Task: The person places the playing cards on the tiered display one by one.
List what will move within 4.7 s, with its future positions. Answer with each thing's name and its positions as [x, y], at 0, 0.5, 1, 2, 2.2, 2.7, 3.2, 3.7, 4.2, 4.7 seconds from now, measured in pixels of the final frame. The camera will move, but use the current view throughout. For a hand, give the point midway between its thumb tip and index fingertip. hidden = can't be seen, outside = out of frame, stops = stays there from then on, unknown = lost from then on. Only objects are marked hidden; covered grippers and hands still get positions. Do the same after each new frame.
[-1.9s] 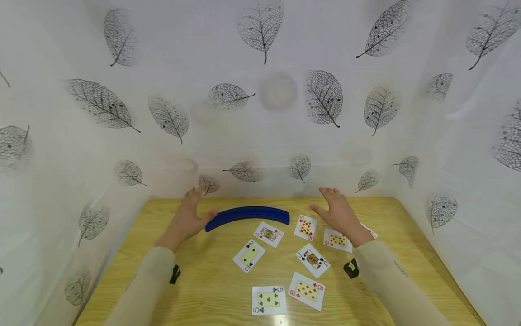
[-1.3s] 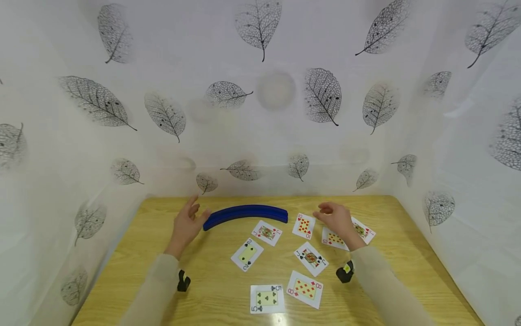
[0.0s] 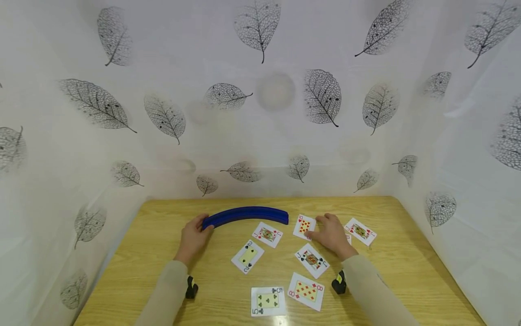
ten of hearts playing card: [304, 226] [305, 226] [305, 225] [306, 221] [306, 218] [291, 209] [269, 206] [248, 206] [234, 206] [226, 207]
right hand: [311, 226] [311, 226] [310, 224] [313, 215] [314, 212] [298, 208] [274, 205] [254, 204] [238, 205] [230, 206]

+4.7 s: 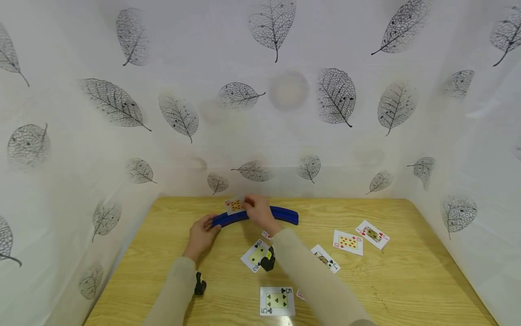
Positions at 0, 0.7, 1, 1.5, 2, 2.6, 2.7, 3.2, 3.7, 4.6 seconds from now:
ten of hearts playing card: [236, 206] [227, 206] [224, 207] stops
right hand: [241, 205] [231, 205] [229, 206] [227, 207] [227, 206] [228, 204] [228, 203] [238, 202] [256, 202] [278, 224]

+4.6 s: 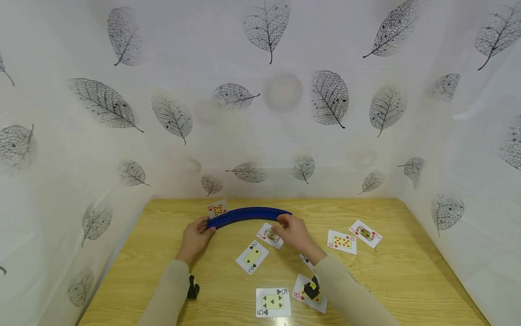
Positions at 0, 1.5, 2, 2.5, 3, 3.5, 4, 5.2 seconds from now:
red king playing card: [270, 235] [270, 235] [272, 236] [273, 234] [273, 233] [274, 234] [271, 227] [253, 209]
right hand: [273, 225] [276, 239] [276, 240] [276, 239] [276, 238] [278, 233] [274, 227] [256, 207]

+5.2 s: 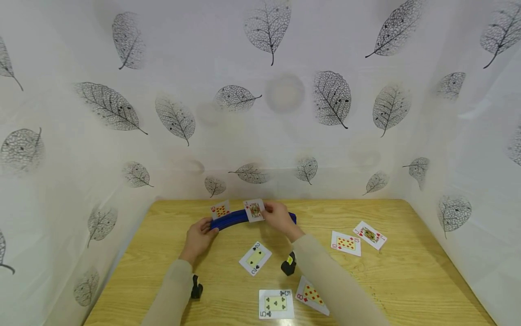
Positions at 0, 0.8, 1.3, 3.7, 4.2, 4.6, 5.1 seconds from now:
red king playing card: [255, 210] [247, 205] [242, 204] stops
right hand: [259, 208] [251, 207] [248, 205] [248, 203] [252, 214] [252, 230] [256, 249]

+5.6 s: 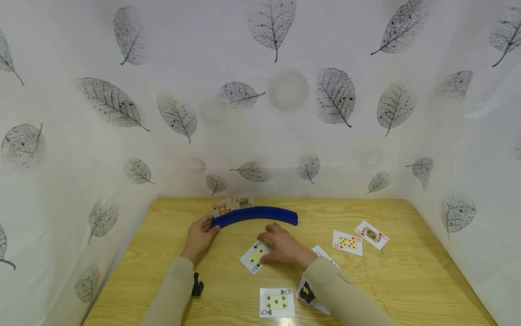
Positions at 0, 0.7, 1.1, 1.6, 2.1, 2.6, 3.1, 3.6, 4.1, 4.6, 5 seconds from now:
two of spades playing card: [256, 256] [257, 255] [260, 252] [265, 245] [267, 232] [269, 220] [270, 211] [271, 203] [270, 200] stops
right hand: [258, 250] [260, 250] [261, 247] [264, 241] [266, 228] [270, 216] [273, 209] [274, 200] [272, 197] stops

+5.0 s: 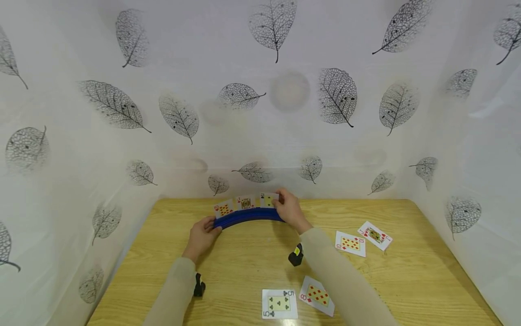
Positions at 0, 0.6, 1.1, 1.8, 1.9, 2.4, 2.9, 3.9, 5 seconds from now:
five of clubs playing card: [279, 303] [279, 303] [279, 303] [279, 303] [279, 303] [279, 303] [279, 303] [279, 300] [279, 291]
right hand: [272, 199] [272, 199] [272, 200] [279, 204] [279, 207] [274, 230] [269, 261] [270, 299] [274, 296]

